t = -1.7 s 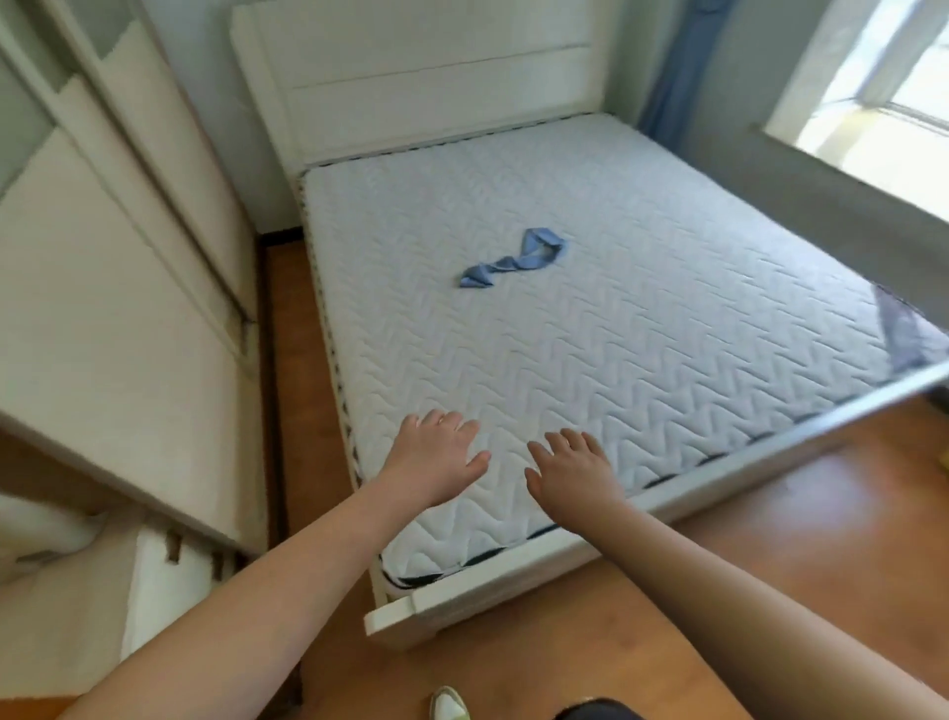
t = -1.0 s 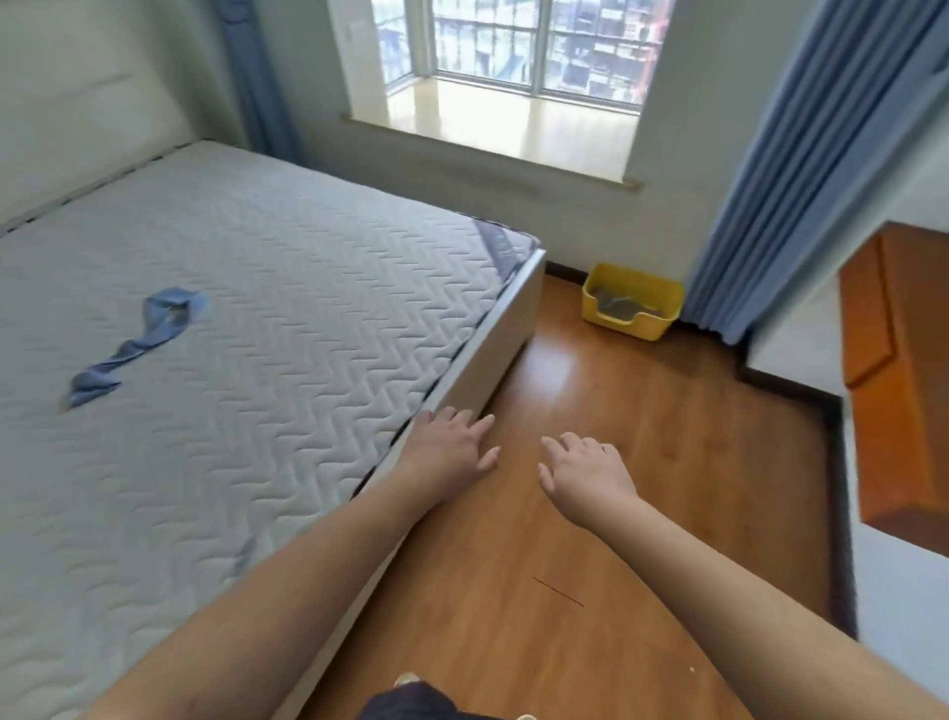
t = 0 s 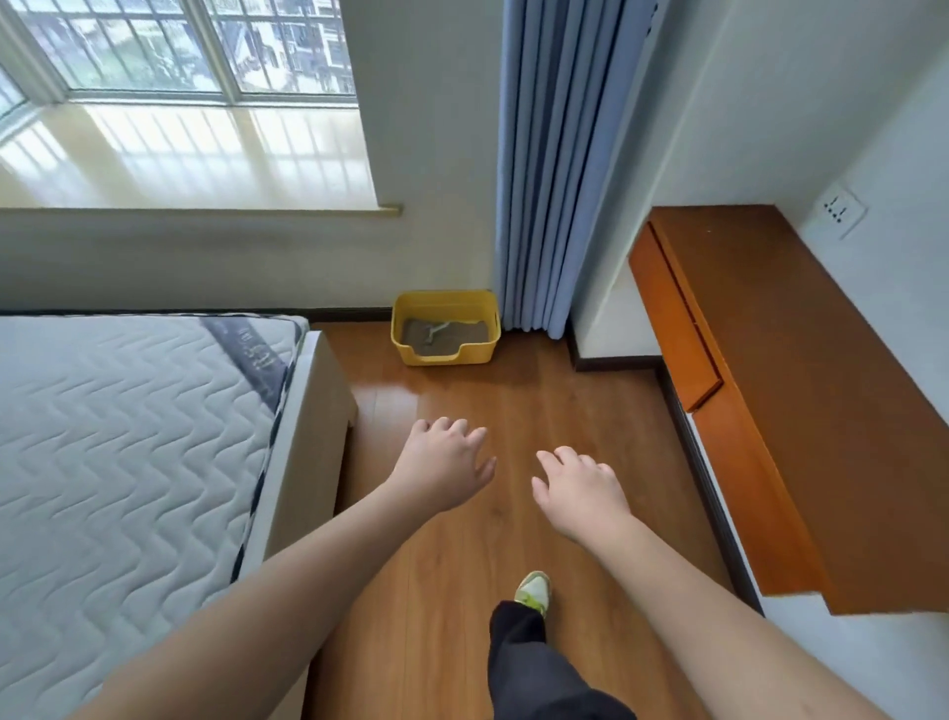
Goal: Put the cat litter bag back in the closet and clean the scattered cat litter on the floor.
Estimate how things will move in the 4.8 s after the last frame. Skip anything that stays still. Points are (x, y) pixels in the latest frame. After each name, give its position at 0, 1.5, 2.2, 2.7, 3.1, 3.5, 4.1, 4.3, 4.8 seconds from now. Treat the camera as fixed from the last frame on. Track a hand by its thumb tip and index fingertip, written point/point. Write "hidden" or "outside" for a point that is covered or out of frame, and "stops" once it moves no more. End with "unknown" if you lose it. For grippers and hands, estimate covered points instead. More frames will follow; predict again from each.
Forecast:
small bunch of grey cat litter granules: hidden hidden hidden hidden hidden (605, 374) (604, 375) (600, 379) (558, 370)
left hand: (495, 455)/(481, 431) (545, 290)/(543, 285) (530, 352)/(527, 346) (559, 366)/(561, 366) (563, 356)/(574, 362) (554, 356)/(564, 362) (557, 360)/(568, 366) (557, 363)/(568, 370) (552, 367)/(564, 373)
right hand: (535, 473)/(540, 448) (568, 308)/(572, 302) (550, 362)/(551, 353) (572, 381)/(575, 373) (600, 375)/(607, 372) (600, 374)/(604, 374) (602, 373)/(601, 374) (600, 377)/(599, 378) (559, 370)/(560, 369)

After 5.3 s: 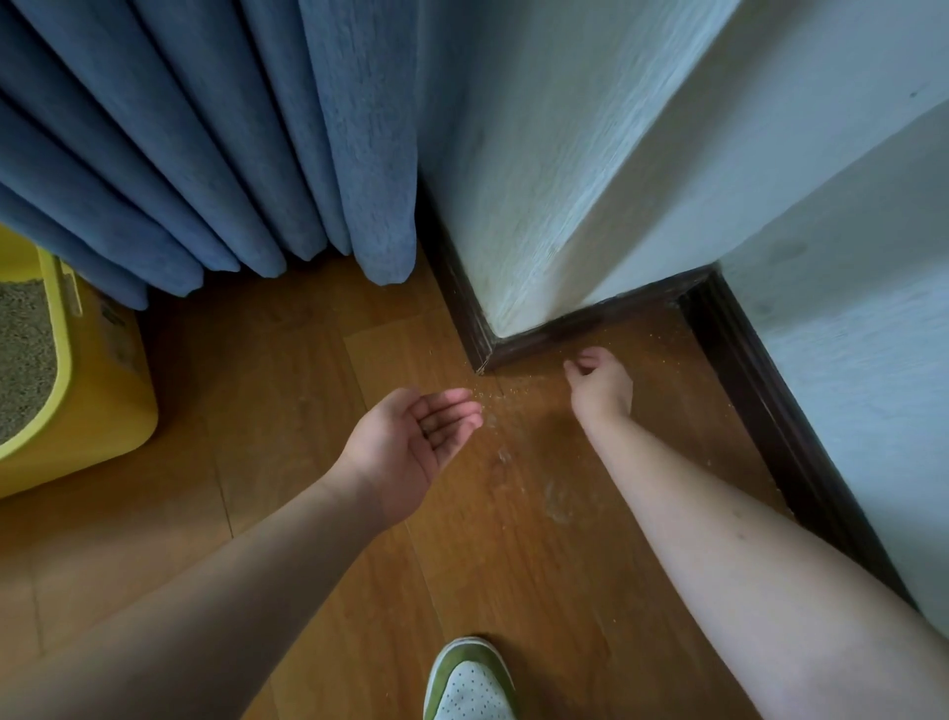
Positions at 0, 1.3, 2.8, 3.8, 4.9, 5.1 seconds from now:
small bunch of grey cat litter granules: (432, 436) (453, 434) (442, 411) (339, 389) (306, 395) (300, 397)
left hand: (419, 394)/(468, 402) (441, 395)/(493, 404) (434, 377)/(484, 381) (325, 351)/(381, 347) (293, 360)/(349, 350) (287, 363)/(343, 354)
right hand: (572, 360)/(580, 351) (467, 423)/(467, 404) (602, 345)/(603, 348) (429, 288)/(428, 264) (418, 291)/(421, 282) (418, 286)/(421, 283)

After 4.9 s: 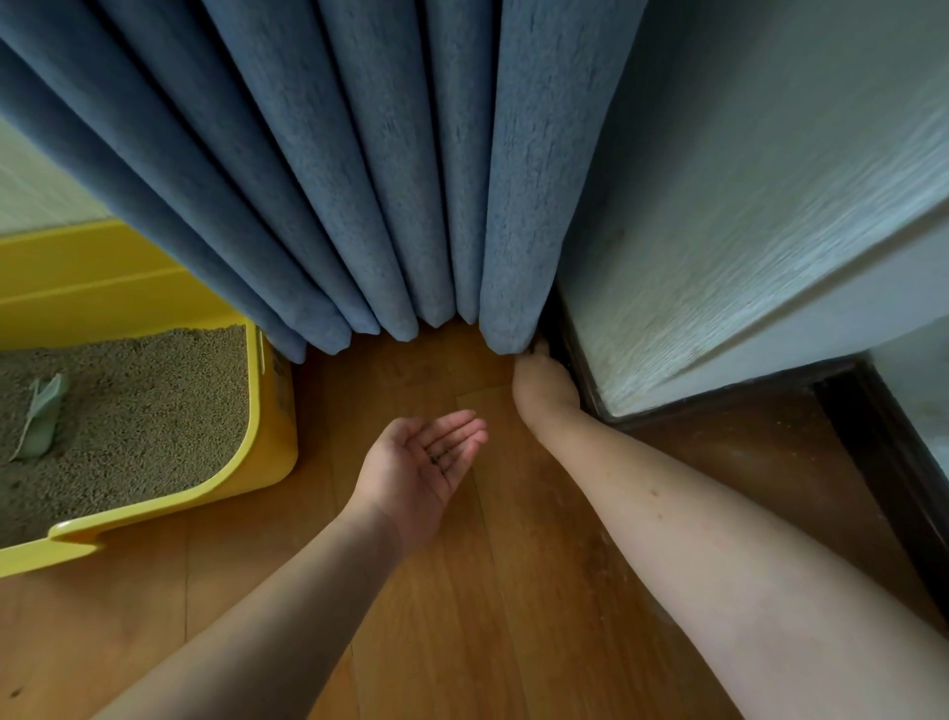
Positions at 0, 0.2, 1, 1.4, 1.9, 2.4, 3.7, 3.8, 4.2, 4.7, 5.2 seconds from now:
small bunch of grey cat litter granules: (432, 459) (426, 460) (444, 486) (483, 501) (512, 539) (580, 572) (621, 493) (611, 493) (635, 511) (682, 488) (688, 473)
left hand: (424, 424)/(473, 419) (418, 427)/(467, 422) (434, 450)/(482, 450) (469, 463)/(528, 467) (507, 502)/(563, 507) (583, 533)/(640, 548) (622, 455)/(673, 468) (614, 457)/(663, 467) (636, 474)/(688, 487) (681, 450)/(739, 464) (686, 441)/(746, 448)
right hand: (532, 359)/(533, 348) (532, 354)/(533, 350) (484, 450)/(488, 450) (496, 509)/(498, 503) (569, 539)/(567, 532) (688, 588)/(686, 588) (740, 432)/(737, 427) (744, 431)/(739, 426) (783, 454)/(778, 448) (785, 428)/(787, 418) (795, 425)/(784, 418)

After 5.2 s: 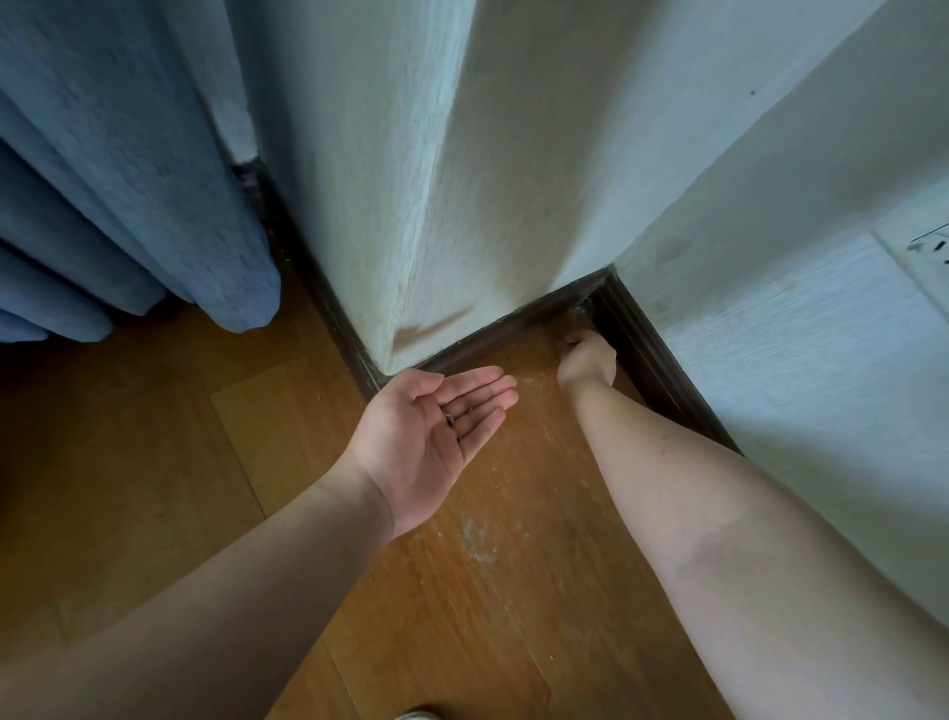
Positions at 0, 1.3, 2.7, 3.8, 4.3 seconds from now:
small bunch of grey cat litter granules: (449, 420) outside hidden hidden hidden
left hand: (441, 387)/(500, 380) outside unknown
right hand: (572, 343)/(564, 339) (280, 560)/(70, 609) unknown

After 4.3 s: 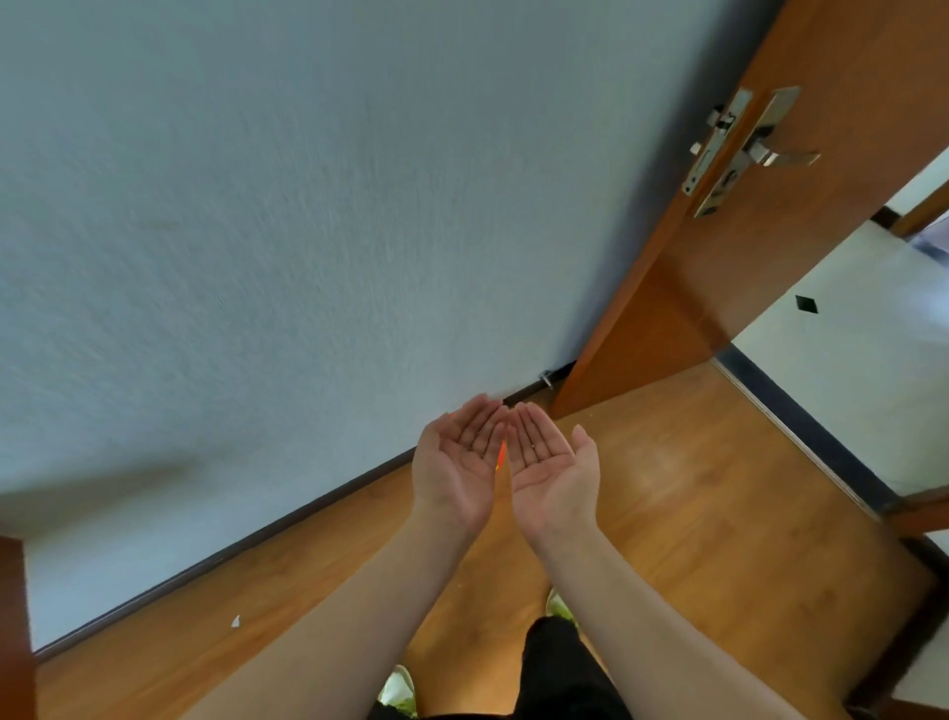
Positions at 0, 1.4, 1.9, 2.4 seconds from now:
small bunch of grey cat litter granules: (469, 448) (487, 421) (475, 463) hidden
left hand: (455, 418)/(488, 402) (475, 415)/(483, 399) (464, 456)/(472, 447) (452, 449)/(457, 455)
right hand: (569, 427)/(520, 412) (524, 396)/(501, 403) (499, 429)/(480, 441) (498, 422)/(482, 440)

